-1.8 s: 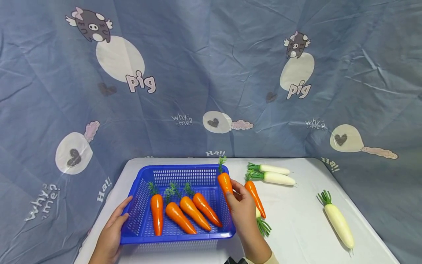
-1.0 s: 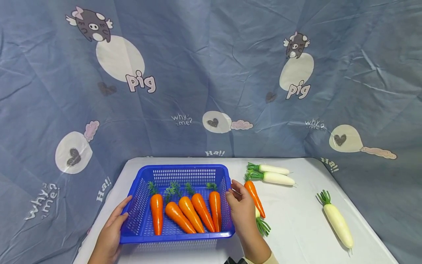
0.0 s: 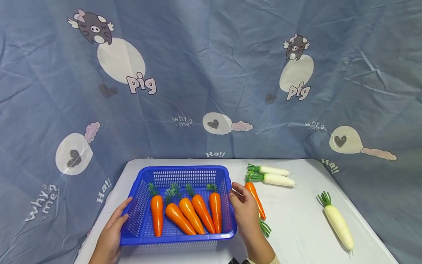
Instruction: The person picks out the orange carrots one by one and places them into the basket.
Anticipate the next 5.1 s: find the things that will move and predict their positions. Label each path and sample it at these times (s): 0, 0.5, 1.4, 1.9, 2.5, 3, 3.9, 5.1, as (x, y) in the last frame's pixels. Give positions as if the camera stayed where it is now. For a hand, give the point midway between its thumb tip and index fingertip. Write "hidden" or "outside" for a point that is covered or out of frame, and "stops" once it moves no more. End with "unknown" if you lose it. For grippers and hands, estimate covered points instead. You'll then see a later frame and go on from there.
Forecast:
right hand: (227, 188) (230, 188) (240, 188) (246, 187) (252, 189) (255, 191) (255, 195) (252, 193)

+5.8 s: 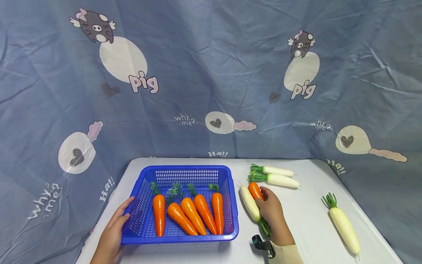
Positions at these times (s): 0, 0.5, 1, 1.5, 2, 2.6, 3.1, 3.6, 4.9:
orange carrot with green top: (256, 194) (258, 194) (259, 194) (261, 193) (261, 193) (260, 192) (257, 192) (253, 192) (242, 192)
right hand: (254, 193) (255, 193) (257, 193) (259, 192) (259, 193) (257, 191) (255, 191) (250, 191) (239, 191)

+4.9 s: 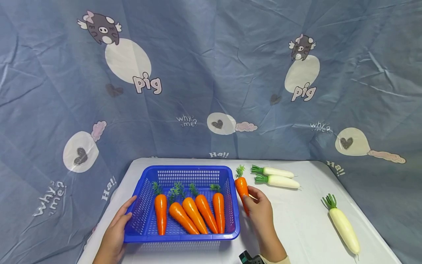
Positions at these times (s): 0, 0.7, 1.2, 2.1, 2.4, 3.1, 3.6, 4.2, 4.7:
orange carrot with green top: (243, 192) (241, 191) (237, 191) (233, 189) (230, 189) (226, 189) (212, 208) stops
right hand: (241, 191) (238, 188) (235, 188) (231, 187) (227, 187) (223, 188) stops

